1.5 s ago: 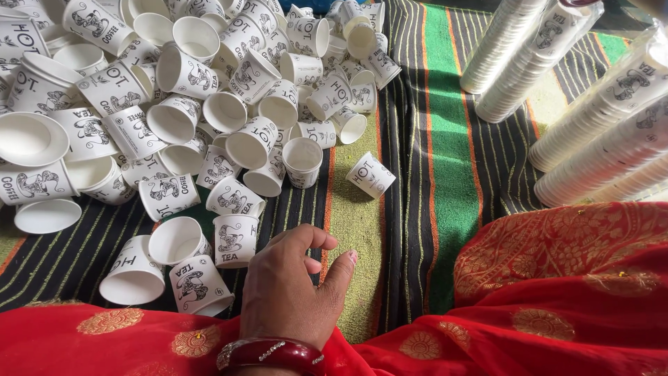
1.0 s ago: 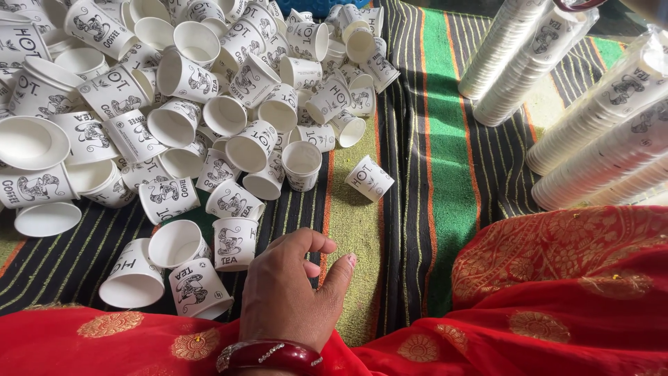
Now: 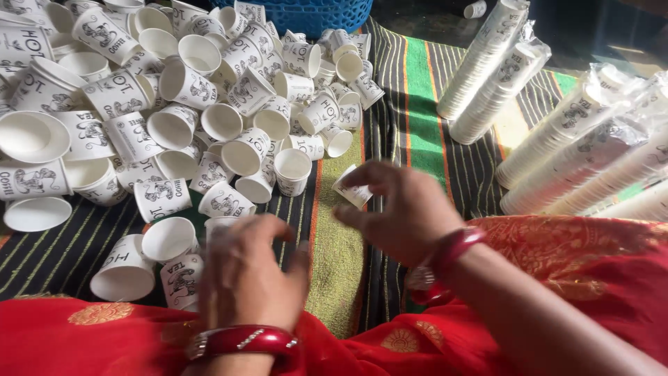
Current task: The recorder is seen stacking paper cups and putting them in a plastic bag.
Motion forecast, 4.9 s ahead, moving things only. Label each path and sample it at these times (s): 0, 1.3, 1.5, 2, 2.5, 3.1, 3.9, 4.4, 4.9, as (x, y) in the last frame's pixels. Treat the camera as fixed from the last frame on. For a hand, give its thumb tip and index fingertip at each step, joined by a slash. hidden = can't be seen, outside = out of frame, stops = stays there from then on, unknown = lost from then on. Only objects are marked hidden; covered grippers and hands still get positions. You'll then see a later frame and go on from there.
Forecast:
white printed paper cup: (183, 281) (218, 204) (235, 216) (249, 215) (225, 198) (226, 209) (246, 210) (227, 206) (236, 210)
white printed paper cup: (170, 240) (170, 240) (170, 240) (170, 240) (170, 240) (170, 240) (285, 224) (299, 208) (296, 209)
white printed paper cup: (221, 230) (317, 205) (339, 194) stops
left hand: (298, 245)/(283, 236) (230, 213)/(194, 190) (245, 207)/(219, 200) (259, 197)/(239, 204) (217, 177)/(205, 187) (202, 189)/(213, 199) (222, 183)/(235, 194) (211, 181)/(212, 199) (223, 184)/(213, 198)
right hand: (336, 203)/(350, 174) (295, 229)/(303, 205) (287, 234)/(296, 204) (262, 270)/(277, 189) (269, 260)/(280, 205) (263, 297)/(275, 209) (262, 241)/(290, 192) (273, 221)/(307, 186) (270, 224)/(301, 186)

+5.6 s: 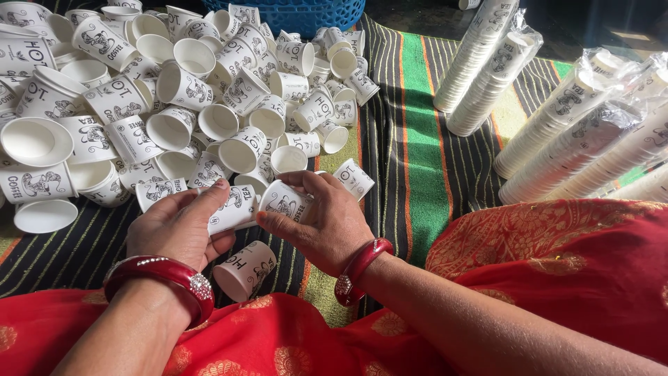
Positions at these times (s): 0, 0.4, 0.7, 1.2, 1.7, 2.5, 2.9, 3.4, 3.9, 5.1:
white printed paper cup: (231, 209) (232, 214) (230, 212) (222, 206) (220, 206) (213, 206) (214, 208) (213, 208) stops
white printed paper cup: (286, 205) (279, 212) (273, 212) (255, 211) (252, 211) (239, 208) (243, 210) (240, 211) (232, 211) hidden
white printed paper cup: (354, 179) (354, 179) (354, 179) (345, 180) (338, 181) (318, 186) (292, 193) (288, 198) (279, 209) (242, 210)
left hand: (221, 185)/(215, 195) (239, 188)/(239, 198) (240, 184)/(249, 193) (244, 183)/(240, 189) (241, 185)/(234, 192) (226, 182)/(211, 187) (230, 185)/(217, 192) (226, 184)/(219, 189) (223, 183)/(219, 192) (229, 182)/(219, 188)
right hand: (260, 222)/(287, 180) (255, 233)/(278, 184) (251, 231)/(275, 183) (273, 237)/(274, 153) (313, 197)/(329, 151) (312, 209)/(329, 158) (288, 220)/(292, 167) (284, 224)/(285, 171) (277, 238)/(275, 184) (250, 265)/(264, 187)

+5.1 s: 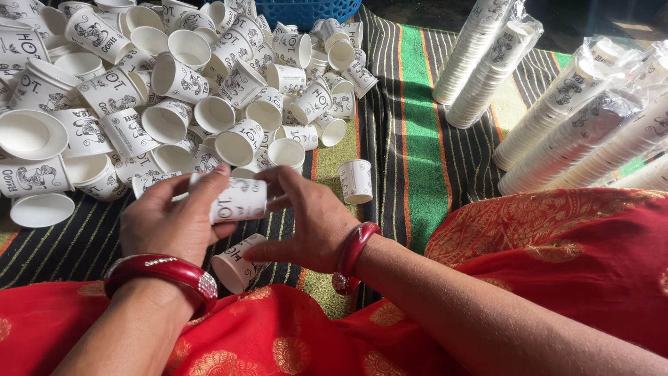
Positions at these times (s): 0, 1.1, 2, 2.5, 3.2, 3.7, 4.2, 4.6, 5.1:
white printed paper cup: (205, 197) (176, 202) (188, 205) (188, 206) (204, 206) (201, 204) (197, 204) (179, 202) (184, 201)
white printed paper cup: (239, 200) (208, 202) (210, 209) (210, 208) hidden hidden hidden hidden hidden
white printed paper cup: (240, 263) (267, 217) (253, 206) (252, 207) (247, 211) (244, 208) (241, 209) (227, 204) (227, 204)
white printed paper cup: (356, 181) (356, 181) (356, 181) (356, 181) (356, 181) (343, 174) (333, 186) (309, 188) (274, 200)
left hand: (226, 172)/(215, 179) (183, 175)/(166, 183) (202, 177)/(195, 188) (202, 176)/(199, 189) (236, 182)/(221, 191) (232, 181)/(216, 192) (230, 182)/(211, 191) (212, 179)/(187, 188) (213, 177)/(195, 188)
right hand: (248, 255)/(262, 177) (268, 244)/(273, 196) (254, 234)/(264, 182) (252, 235)/(262, 181) (253, 245)/(257, 178) (325, 191)/(336, 144) (327, 206)/(338, 172) (306, 211)/(319, 155) (276, 228)/(271, 177)

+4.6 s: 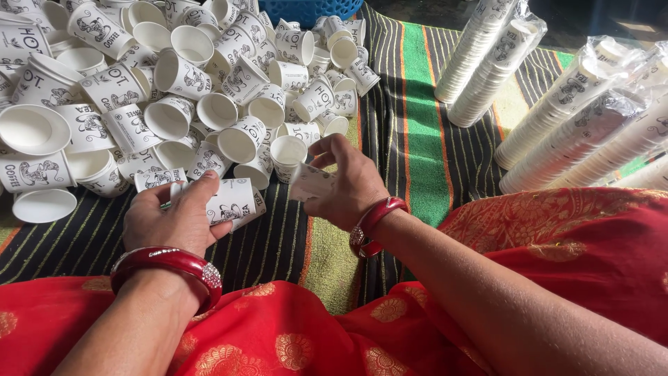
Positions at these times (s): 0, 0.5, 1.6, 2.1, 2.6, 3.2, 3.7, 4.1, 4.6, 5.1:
white printed paper cup: (183, 198) (187, 197) (214, 207) (220, 216) (220, 213) (210, 211) (197, 214) (234, 218) (290, 217) (338, 212)
white printed paper cup: (312, 185) (277, 196) (261, 207) (261, 209) (268, 210) (259, 196) (223, 190) hidden hidden hidden
white printed paper cup: (254, 207) hidden hidden hidden hidden (298, 197) (280, 174) (266, 186) (287, 169) (298, 174)
left hand: (215, 175)/(190, 184) (217, 173)/(197, 185) (239, 174)/(237, 192) (238, 179)/(238, 184) (244, 179)/(249, 184) (225, 172)/(237, 175) (189, 175)/(186, 187) (222, 176)/(255, 193) (242, 196)/(243, 203) (190, 193)/(182, 155)
right hand: (309, 208)/(321, 153) (279, 224)/(273, 174) (260, 234)/(261, 182) (258, 240)/(259, 180) (274, 222)/(268, 157) (274, 230)/(275, 171) (270, 199)/(289, 150) (258, 216)/(270, 150) (260, 206)/(279, 171) (303, 189)/(324, 192)

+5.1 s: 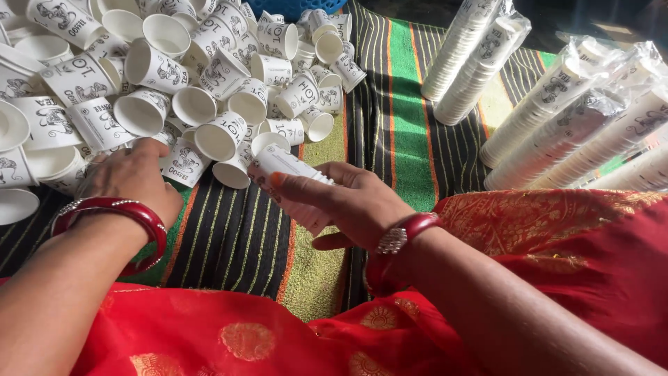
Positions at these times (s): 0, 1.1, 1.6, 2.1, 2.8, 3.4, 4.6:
white printed paper cup: (318, 209) (303, 211) (298, 210) (273, 214) (258, 208) stops
white printed paper cup: (278, 170) (261, 196) (261, 186) hidden hidden hidden hidden
white printed paper cup: hidden (170, 166) (216, 162) (275, 151) (263, 143) (270, 148) (264, 149)
white printed paper cup: (270, 145) (270, 145) (270, 145) hidden hidden hidden (301, 169)
left hand: (166, 189)/(158, 150) (175, 145)/(158, 159) (239, 155)/(224, 154) (266, 169)/(273, 167) (249, 156)/(262, 153) (260, 163)/(271, 159) (254, 163)/(264, 160)
right hand: (280, 185)/(306, 189) (262, 213)/(286, 213) (261, 203)/(282, 210) (289, 173)/(273, 189) (291, 174)/(289, 152) (296, 173)/(304, 155) (290, 200)/(291, 146)

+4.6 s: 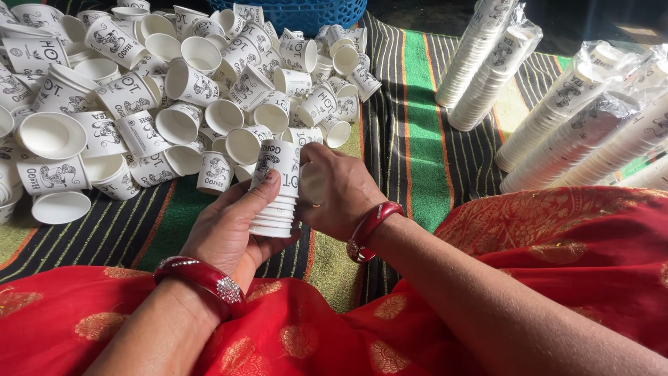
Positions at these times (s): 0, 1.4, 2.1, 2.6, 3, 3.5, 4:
white printed paper cup: (271, 222) (277, 227) (255, 218) (261, 223) (268, 228) (275, 236) (256, 229)
white printed paper cup: (278, 166) (283, 180) (255, 160) (266, 167) (282, 173) hidden hidden
white printed paper cup: (312, 183) (301, 145) (287, 190) (313, 183) (314, 183) (302, 166) (269, 170)
left hand: (268, 177)/(278, 173) (278, 183)/(287, 184) (248, 171)/(256, 179) (260, 177)/(265, 187) (274, 184)/(278, 190) (283, 193)/(288, 198) (258, 178)/(258, 179)
right hand: (303, 211)/(303, 160) (305, 140)/(311, 138) (288, 229)/(286, 180) (298, 206)/(320, 187) (300, 204)/(317, 163) (314, 191)/(291, 149) (301, 194)/(291, 130)

